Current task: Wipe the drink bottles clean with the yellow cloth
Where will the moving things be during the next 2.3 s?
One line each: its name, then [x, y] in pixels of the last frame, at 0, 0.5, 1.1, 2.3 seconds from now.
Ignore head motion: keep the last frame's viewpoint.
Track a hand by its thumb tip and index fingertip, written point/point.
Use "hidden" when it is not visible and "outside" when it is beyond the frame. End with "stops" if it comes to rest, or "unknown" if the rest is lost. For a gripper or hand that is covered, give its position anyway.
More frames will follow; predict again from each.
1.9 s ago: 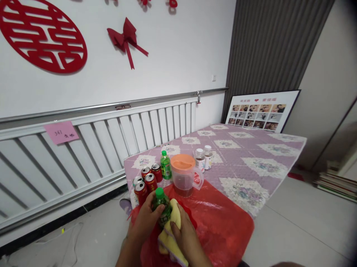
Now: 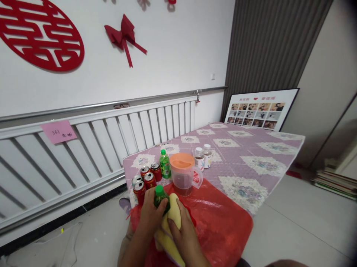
yellow cloth: [170, 230] [170, 232] [170, 233] [165, 239]
left hand: [163, 199]/[160, 190] [166, 197]/[161, 190] [164, 198]/[160, 189] [158, 188]/[156, 185]
right hand: [172, 218]/[175, 199] [174, 221]/[175, 201] [174, 220]/[175, 201] [169, 233]/[165, 210]

